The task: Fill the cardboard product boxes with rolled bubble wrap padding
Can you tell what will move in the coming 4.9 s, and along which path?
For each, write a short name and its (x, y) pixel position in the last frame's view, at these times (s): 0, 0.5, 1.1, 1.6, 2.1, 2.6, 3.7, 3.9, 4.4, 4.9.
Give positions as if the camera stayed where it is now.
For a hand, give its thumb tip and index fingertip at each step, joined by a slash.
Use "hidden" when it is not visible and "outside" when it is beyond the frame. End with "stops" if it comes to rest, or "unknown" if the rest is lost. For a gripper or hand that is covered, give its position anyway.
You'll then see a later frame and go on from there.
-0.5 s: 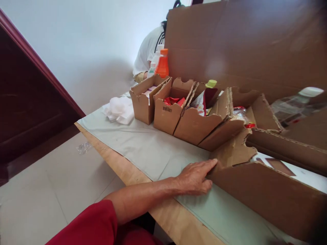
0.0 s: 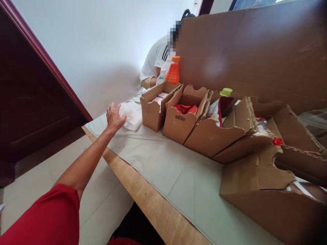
bubble wrap strip: hidden (167, 179) outside outside (194, 239) (204, 218) outside (183, 228) (180, 211) (177, 197)
left hand: (125, 115)/(123, 107) (157, 151)/(154, 152) (191, 242)/(170, 224) (162, 241)/(161, 196) (153, 200)/(160, 185) (165, 171)/(168, 162) (184, 147)/(186, 146) (209, 154)/(210, 155) (189, 172)/(199, 172) (189, 167)/(198, 167)

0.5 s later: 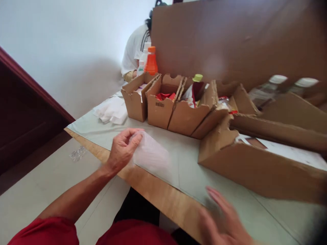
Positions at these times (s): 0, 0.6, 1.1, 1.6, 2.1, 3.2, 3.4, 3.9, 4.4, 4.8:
bubble wrap strip: (152, 155) (188, 214) (174, 212) (179, 197) (187, 182) (178, 204) (171, 192) (169, 182) (166, 174) (166, 180)
left hand: (140, 133)/(139, 136) (175, 197)/(160, 191) (154, 204)/(152, 174) (144, 176)/(149, 164) (153, 153)/(156, 146) (166, 128)/(168, 128) (187, 130)/(188, 132) (173, 150)/(182, 148) (174, 146)/(182, 146) (172, 154)/(182, 152)

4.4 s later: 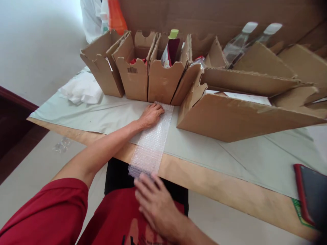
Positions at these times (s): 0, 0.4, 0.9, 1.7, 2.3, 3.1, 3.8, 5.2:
bubble wrap strip: (152, 142) (150, 144) (153, 142) (152, 140) (153, 140) (156, 144) (161, 139) (167, 149)
left hand: (157, 116)/(164, 114) (154, 122)/(164, 119) (141, 128)/(150, 126) (139, 153)/(142, 141) (139, 147)/(144, 140) (144, 150)/(148, 142) (154, 149)/(157, 137) (165, 152)/(164, 142)
right hand: (142, 196)/(135, 184) (169, 182)/(153, 170) (161, 154)/(158, 144) (153, 161)/(148, 158) (160, 155)/(157, 146) (160, 162)/(156, 152) (168, 150)/(164, 145) (190, 150)/(187, 132)

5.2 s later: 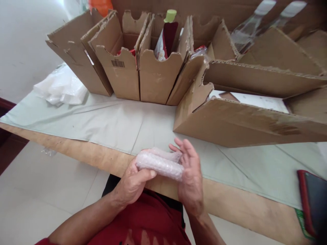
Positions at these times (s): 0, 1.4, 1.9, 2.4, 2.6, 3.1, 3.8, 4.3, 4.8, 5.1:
cardboard bin with white carton: (248, 109) (248, 109) (260, 118) (274, 118) (265, 117) (256, 114) (283, 106) (265, 121) outside (194, 114)
bubble wrap strip: (160, 164) outside (307, 176) hidden (287, 65) (219, 80) (213, 94) stops
left hand: (157, 170)/(158, 155) outside/(280, 66) (290, 99)/(238, 85) (217, 112)/(219, 111) (214, 111)/(214, 109) (201, 111)/(207, 99) (200, 121)/(194, 87) (202, 131)/(202, 108) (181, 114)/(171, 89) (141, 141)/(136, 128)
right hand: (187, 168)/(185, 141) outside outside/(318, 175) unknown

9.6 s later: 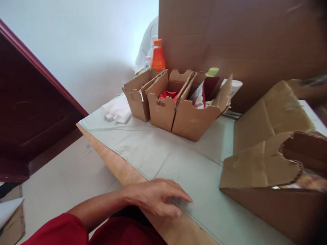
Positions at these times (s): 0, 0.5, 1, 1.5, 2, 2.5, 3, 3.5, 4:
bubble wrap strip: hidden hidden (150, 156) (160, 164) (164, 174) (188, 203) (187, 203) (189, 206) (183, 215)
left hand: (181, 209)/(192, 197) (123, 116)/(123, 113) (152, 186)/(159, 183) (151, 166)/(148, 160) (136, 150)/(136, 148) (142, 164)/(145, 153) (163, 171)/(163, 168) (151, 169)/(151, 161) (158, 152)/(162, 150)

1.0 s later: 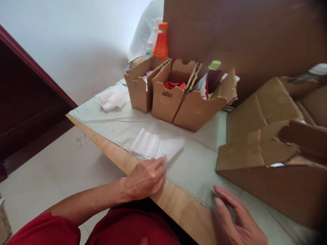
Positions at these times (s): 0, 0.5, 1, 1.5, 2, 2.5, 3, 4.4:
bubble wrap strip: (156, 146) (165, 154) (172, 163) (195, 186) (192, 186) (194, 189) (192, 197) (201, 163)
left hand: (160, 174)/(166, 171) (156, 156)/(152, 150) (143, 141)/(142, 139) (149, 154)/(151, 144) (170, 160)/(168, 158) (157, 159)/(156, 152) (165, 143)/(169, 140) (181, 184)/(192, 172)

